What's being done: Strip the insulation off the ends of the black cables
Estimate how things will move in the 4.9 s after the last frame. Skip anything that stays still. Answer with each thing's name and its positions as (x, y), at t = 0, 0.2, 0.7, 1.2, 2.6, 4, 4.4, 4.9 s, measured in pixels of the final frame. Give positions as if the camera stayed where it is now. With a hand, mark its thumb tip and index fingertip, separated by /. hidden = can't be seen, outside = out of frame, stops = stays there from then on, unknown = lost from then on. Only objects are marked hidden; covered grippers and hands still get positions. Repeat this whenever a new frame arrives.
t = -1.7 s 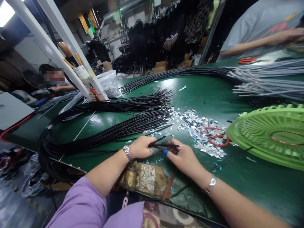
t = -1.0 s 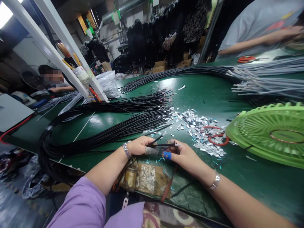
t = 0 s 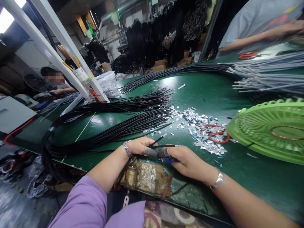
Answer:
small bunch of black cables: (153, 144) (155, 147) (151, 144) (52, 178) (114, 204) (117, 222) (76, 201) (148, 145)
small cutters with red strap: (173, 158) (171, 157) (171, 143) (173, 148) (135, 211) (137, 226) outside (183, 146)
left hand: (158, 156)/(154, 154) (161, 160)/(154, 156) (159, 161)/(155, 154) (72, 190)/(84, 170) (123, 219)/(126, 211) outside (83, 209)/(102, 196) (150, 148)/(146, 146)
right hand: (170, 158)/(161, 161) (163, 161)/(158, 161) (160, 148)/(165, 148) (161, 154)/(163, 153) (127, 197)/(131, 203) outside outside (163, 150)/(168, 148)

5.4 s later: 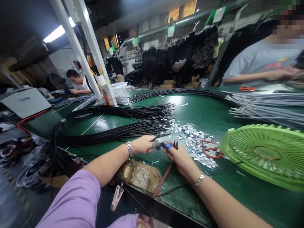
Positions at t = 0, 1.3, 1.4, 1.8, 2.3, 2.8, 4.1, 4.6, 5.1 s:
small cutters with red strap: (175, 145) (163, 149) (163, 149) (163, 147) (165, 149) (167, 151) (171, 146) stops
left hand: (162, 146)/(157, 149) (153, 145)/(154, 145) (153, 146)/(154, 145) (157, 143)/(153, 146) (161, 141)/(154, 146) (158, 145)/(154, 147) (163, 149)/(154, 151) (163, 150)/(156, 152) (155, 147)/(153, 148)
right hand: (162, 141)/(165, 150) (159, 146)/(162, 154) (159, 146)/(162, 154) (160, 146)/(164, 156) (160, 149)/(163, 157) (159, 151)/(159, 144) (161, 146)/(164, 148) (160, 148)/(165, 148) (159, 147)/(165, 152)

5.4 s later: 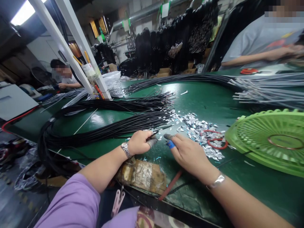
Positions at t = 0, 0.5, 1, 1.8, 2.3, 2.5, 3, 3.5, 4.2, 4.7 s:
small bunch of black cables: (153, 136) (156, 138) (156, 138) (154, 136) (156, 143) (155, 136) (156, 134) (154, 135) (157, 139) (153, 134)
small cutters with red strap: (171, 142) (170, 144) (170, 145) (173, 144) (169, 145) (173, 142) (175, 141) (179, 138) (172, 147) (179, 140)
left hand: (155, 141)/(152, 142) (156, 144)/(153, 144) (157, 145)/(153, 146) (158, 143)/(155, 144) (165, 153)/(157, 153) (164, 145)/(157, 147) (164, 141)/(158, 145) (161, 146)/(155, 147) (158, 145)/(152, 147) (161, 140)/(154, 142)
right hand: (170, 142)/(166, 142) (169, 144)/(169, 145) (167, 144)/(169, 148) (160, 142)/(163, 140) (160, 147)/(164, 148) (166, 138)/(168, 145) (165, 142)/(165, 133) (167, 135)/(170, 139) (166, 151)/(165, 151) (164, 139)/(163, 137)

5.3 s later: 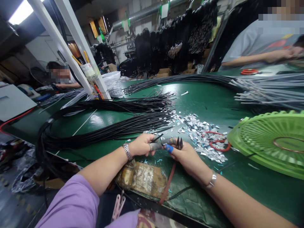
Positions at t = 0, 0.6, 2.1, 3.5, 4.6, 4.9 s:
small bunch of black cables: (157, 139) (157, 136) (157, 139) (152, 130) (152, 131) (153, 132)
small cutters with red strap: (179, 144) (179, 144) (180, 144) (168, 141) stops
left hand: (163, 148)/(159, 149) (164, 145)/(159, 147) (165, 147)/(160, 149) (158, 138)/(152, 138) (160, 137)/(155, 139) (164, 137)/(157, 142)

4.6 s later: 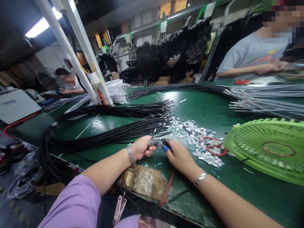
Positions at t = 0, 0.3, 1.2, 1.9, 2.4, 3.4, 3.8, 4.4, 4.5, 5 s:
small bunch of black cables: (153, 136) (154, 136) (157, 139) (153, 139) (157, 143) (158, 144) (159, 145) (149, 134) (149, 134) (154, 136)
small cutters with red strap: (167, 145) (166, 145) (174, 145) (177, 143) (178, 145) (171, 149) (179, 147) (167, 149) (167, 147) (169, 146)
left hand: (160, 141)/(155, 143) (164, 141)/(158, 146) (163, 146)/(157, 151) (159, 144)/(153, 147) (157, 146)/(154, 147) (153, 148)/(154, 146) (156, 149)/(154, 149) (158, 135)/(155, 142) (158, 136)/(154, 142) (163, 141)/(155, 146)
right hand: (164, 146)/(163, 148) (167, 147)/(164, 149) (163, 145)/(167, 149) (166, 143)/(167, 146) (163, 145)/(167, 148) (161, 153)/(164, 154) (163, 148)/(168, 148) (164, 151)/(164, 151) (166, 150)/(164, 149) (170, 149)/(165, 147)

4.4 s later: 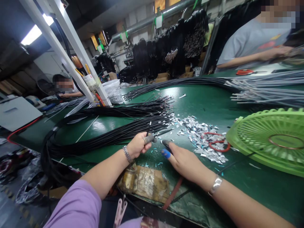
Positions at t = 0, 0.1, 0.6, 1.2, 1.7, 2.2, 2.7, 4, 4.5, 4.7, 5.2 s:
small bunch of black cables: (148, 133) (148, 133) (153, 136) (154, 139) (157, 142) (157, 145) (154, 141) stops
small cutters with red strap: (167, 148) (167, 146) (169, 145) (171, 148) (171, 147) (171, 149) (170, 148) (173, 145) (179, 141) (179, 141) (176, 143)
left hand: (157, 134)/(154, 141) (157, 135)/(154, 142) (162, 140)/(154, 145) (156, 144)/(153, 147) (152, 145)/(152, 146) (151, 147)/(151, 148) (154, 145)/(152, 146) (162, 145)/(155, 148) stops
right hand: (164, 150)/(164, 150) (166, 148)/(164, 147) (170, 148)/(165, 146) (167, 148)/(167, 152) (170, 150)/(168, 150) (171, 151)/(170, 154) (172, 150)/(167, 152) (162, 146)/(164, 151) (165, 142)/(166, 145) (165, 142)/(167, 146) (163, 145)/(166, 148)

